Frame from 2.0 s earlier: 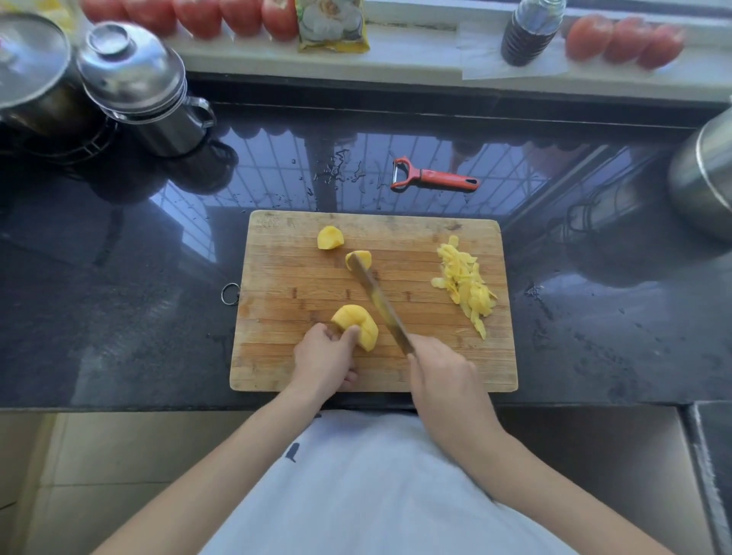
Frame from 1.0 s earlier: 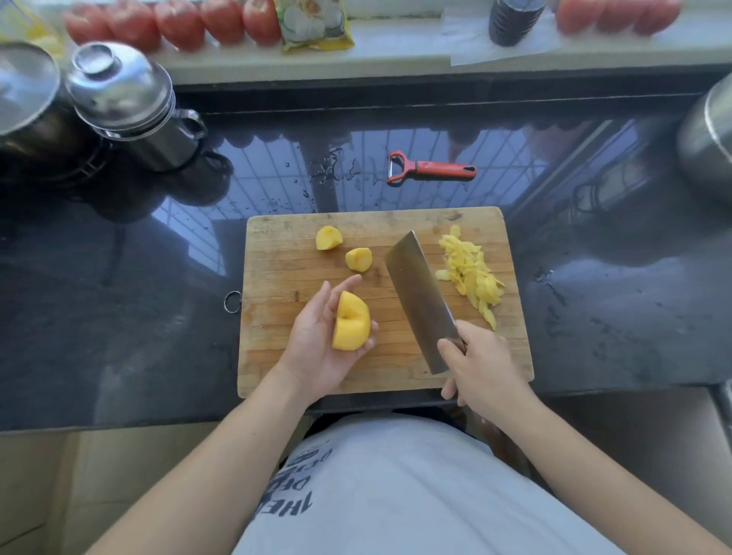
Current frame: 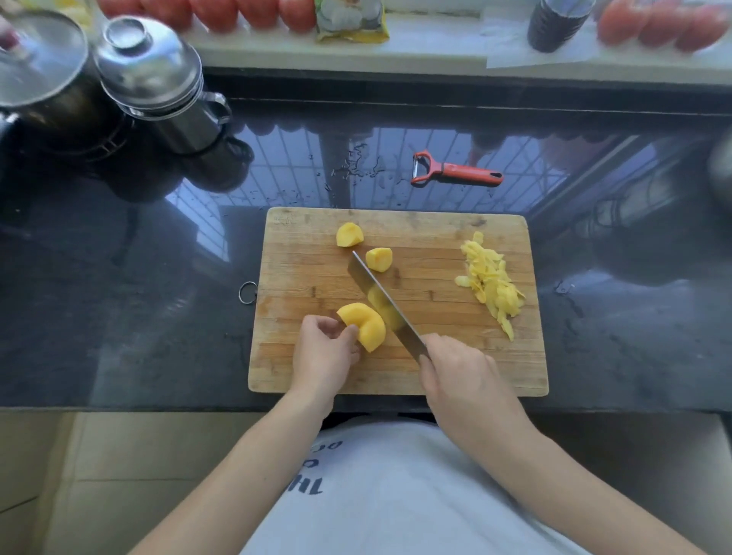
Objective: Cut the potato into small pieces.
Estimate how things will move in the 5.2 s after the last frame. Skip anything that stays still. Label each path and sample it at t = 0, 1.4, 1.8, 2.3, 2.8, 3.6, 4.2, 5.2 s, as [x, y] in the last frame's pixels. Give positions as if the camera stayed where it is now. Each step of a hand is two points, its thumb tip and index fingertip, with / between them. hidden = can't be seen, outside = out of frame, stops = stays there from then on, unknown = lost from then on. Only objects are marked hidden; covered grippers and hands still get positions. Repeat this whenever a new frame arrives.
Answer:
steel cleaver with wooden handle: [392, 312] [366, 314] [359, 315] [365, 318] [357, 322] [374, 308] [361, 309] [387, 306]
left hand: [350, 323]/[340, 322] [351, 317]/[364, 318] [351, 320]/[363, 322] [355, 320]/[367, 323] [359, 320]/[370, 324] [355, 310]/[366, 311] [363, 311]/[355, 312] [355, 308]/[357, 291]
right hand: [427, 352]/[421, 365] [416, 357]/[404, 359] [412, 354]/[393, 350] [425, 362]/[402, 361] [419, 374]/[396, 366] [425, 348]/[411, 348] [418, 365]/[399, 352] [420, 331]/[423, 335]

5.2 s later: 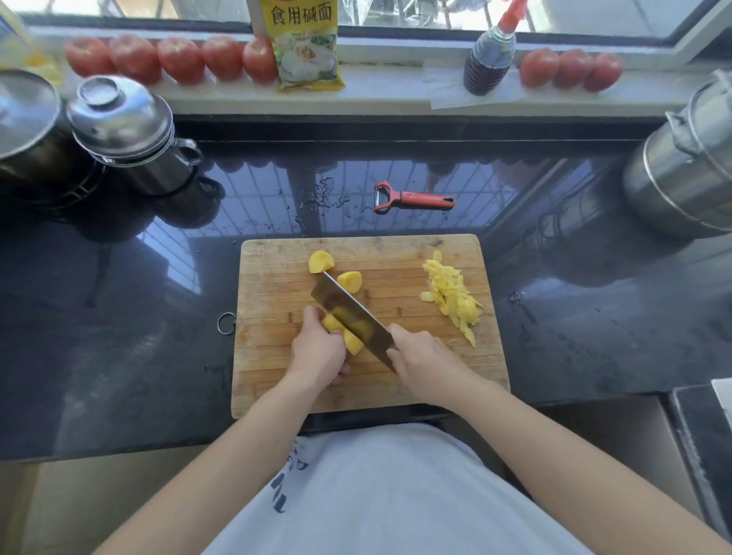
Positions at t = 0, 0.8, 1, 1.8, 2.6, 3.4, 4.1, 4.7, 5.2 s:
steel cleaver with wooden handle: [359, 325] [345, 314] [349, 313] [341, 309] [352, 310] [347, 321] [352, 307] [383, 318] [367, 330]
peeled potato: [345, 334] [345, 334] [345, 332] [349, 331] [346, 335] [350, 331] [343, 338] [338, 353] [333, 355]
left hand: [330, 330]/[331, 314] [337, 323]/[333, 309] [336, 322]/[333, 310] [335, 328]/[334, 317] [337, 327]/[330, 319] [340, 327]/[332, 320] [335, 336]/[328, 326] [332, 359]/[334, 329] [325, 373]/[324, 354]
right hand: [390, 346]/[394, 349] [381, 346]/[377, 348] [377, 338]/[383, 342] [387, 344]/[379, 343] [386, 328]/[393, 334] [402, 346]/[392, 344] [385, 327]/[394, 326] [409, 338]/[411, 347] [397, 356]/[401, 365]

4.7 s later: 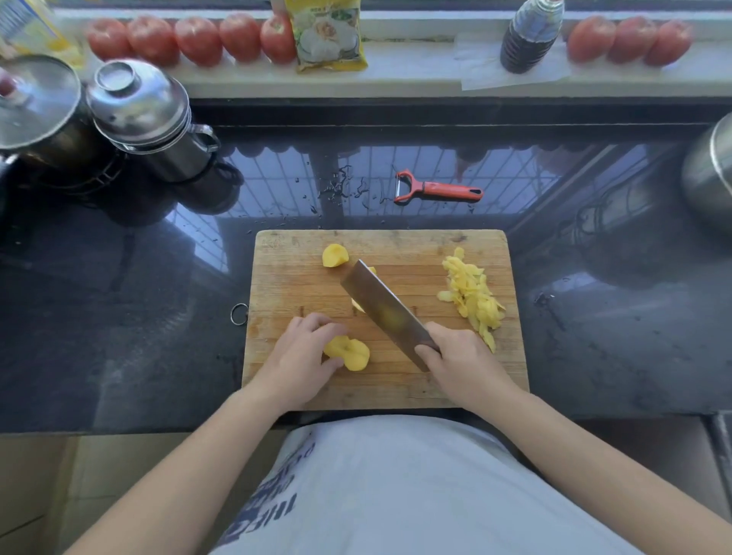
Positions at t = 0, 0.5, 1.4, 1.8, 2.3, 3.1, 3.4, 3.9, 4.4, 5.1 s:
steel cleaver with wooden handle: [395, 319] [377, 332] [368, 352] [364, 354] [354, 351] [342, 341] [357, 343] [358, 336] [350, 331] [372, 333]
peeled potato: [348, 351] [342, 354] [351, 355] [351, 356] [351, 356] [358, 350] [353, 352] [351, 354] [343, 357] [317, 362]
left hand: [341, 357]/[346, 325] [334, 371]/[333, 353] [347, 374]/[336, 373] [346, 373]/[336, 373] [347, 371]/[336, 373] [354, 369]/[348, 354] [346, 369]/[337, 369] [345, 370]/[337, 368] [338, 372]/[329, 371] [300, 385]/[331, 352]
right hand: [422, 343]/[423, 352] [408, 361]/[411, 371] [415, 388]/[418, 396] [416, 383]/[418, 392] [431, 407]/[411, 385] [412, 376]/[395, 371] [416, 377]/[405, 380] [406, 361]/[406, 367] [396, 361]/[393, 362] [402, 360]/[412, 366]

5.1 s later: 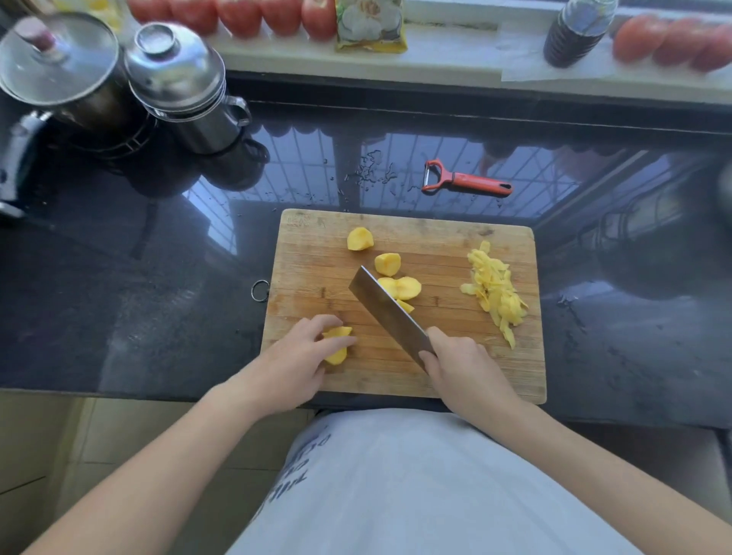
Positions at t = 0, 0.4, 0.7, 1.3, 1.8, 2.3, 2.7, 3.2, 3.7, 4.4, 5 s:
steel cleaver with wooden handle: [396, 319] [399, 317] [376, 329] [412, 316] [385, 331] [374, 327] [378, 322] [394, 305] [376, 338] [380, 349] [367, 345]
peeled potato: [336, 344] [346, 341] [345, 343] [368, 338] [373, 336] [373, 336] [373, 336] [367, 339] [367, 342] [371, 341] [373, 343]
left hand: [318, 366]/[351, 336] [346, 362]/[333, 336] [329, 355]/[320, 337] [341, 318]/[341, 321] [360, 327]/[354, 342] [361, 330]/[362, 333] [362, 329]/[356, 338] [355, 339]/[355, 331] [351, 348]/[351, 355] [358, 344]/[369, 367] [362, 345]/[371, 367]
right hand: [424, 348]/[434, 354] [427, 346]/[440, 356] [411, 359]/[425, 369] [441, 351]/[449, 364] [438, 372]/[431, 377] [435, 366]/[421, 365] [423, 354]/[417, 358] [423, 337]/[432, 345] [426, 373]/[426, 382] [436, 387]/[428, 391] [431, 385]/[417, 380]

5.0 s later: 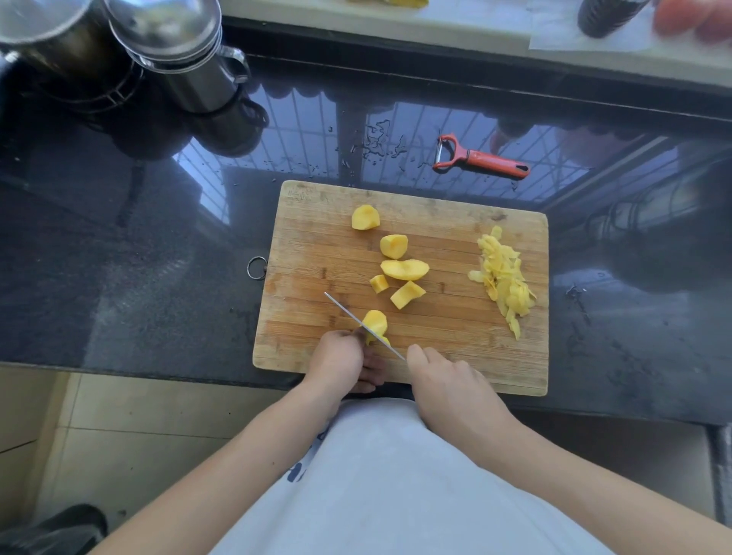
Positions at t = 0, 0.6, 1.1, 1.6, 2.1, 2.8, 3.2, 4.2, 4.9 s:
steel cleaver with wooden handle: [371, 332] [363, 337] [383, 332] [376, 329] [370, 306] [410, 352] [412, 344] [505, 305] [463, 315]
rounded potato chunk: [393, 246] [393, 246] [393, 246] [393, 246] [393, 246] [393, 246] [393, 246] [373, 221] [369, 225]
long two-lobed potato slice: [405, 269] [405, 269] [405, 269] [405, 269] [405, 269] [405, 269] [405, 269] [409, 241] [391, 252]
angular potato chunk: [407, 294] [407, 294] [407, 294] [407, 294] [407, 294] [407, 294] [407, 294] [391, 264] [382, 272]
left hand: [363, 330]/[372, 353] [367, 339]/[383, 355] [361, 330]/[372, 347] [361, 335]/[372, 351] [363, 327]/[371, 355] [385, 296]/[394, 288] [376, 266]/[381, 274] [378, 284]/[402, 270] [375, 330]/[380, 319]
right hand: [435, 376]/[422, 371] [428, 385]/[414, 382] [435, 368]/[426, 371] [440, 370]/[425, 368] [403, 337]/[413, 336] [482, 349]/[466, 344] [497, 345]/[478, 346] [512, 340]/[518, 345] [484, 355]/[482, 359]

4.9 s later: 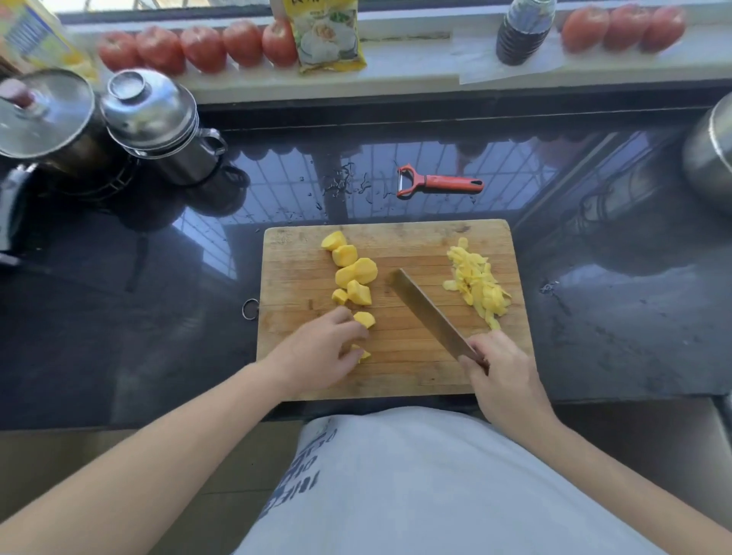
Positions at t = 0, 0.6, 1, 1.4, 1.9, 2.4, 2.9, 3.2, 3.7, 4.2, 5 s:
steel cleaver with wooden handle: [438, 322] [371, 357] [369, 360] [352, 344] [381, 324] [421, 317] [492, 302] [466, 300] [454, 303] [435, 309] [505, 227]
peeled potato: [363, 355] [356, 356] [356, 353] [356, 357] [357, 355] [366, 358] [442, 311] stops
rounded potato chunk: [344, 255] [344, 255] [344, 255] [344, 255] [344, 255] [344, 255] [344, 255] [348, 253] [329, 261] stops
thick potato wedge: [364, 319] [364, 319] [364, 319] [364, 319] [364, 319] [364, 319] [364, 319] [364, 319] [364, 319] [331, 321] [321, 321]
left hand: [361, 348]/[365, 337] [359, 369]/[359, 381] [356, 364]/[364, 377] [358, 371]/[364, 381] [356, 358]/[350, 355] [367, 361]/[366, 353] [425, 316]/[426, 292] [383, 305]/[380, 272] [287, 296]/[294, 287] [328, 349]/[340, 334] [373, 373]/[368, 339]
right hand: [464, 356]/[461, 359] [420, 379]/[422, 380] [429, 382]/[426, 383] [405, 361]/[406, 368] [416, 349]/[412, 355] [450, 349]/[448, 366] [517, 339]/[522, 365] [490, 333]/[492, 352] [477, 334]/[475, 353] [460, 341]/[455, 358] [545, 241]/[532, 249]

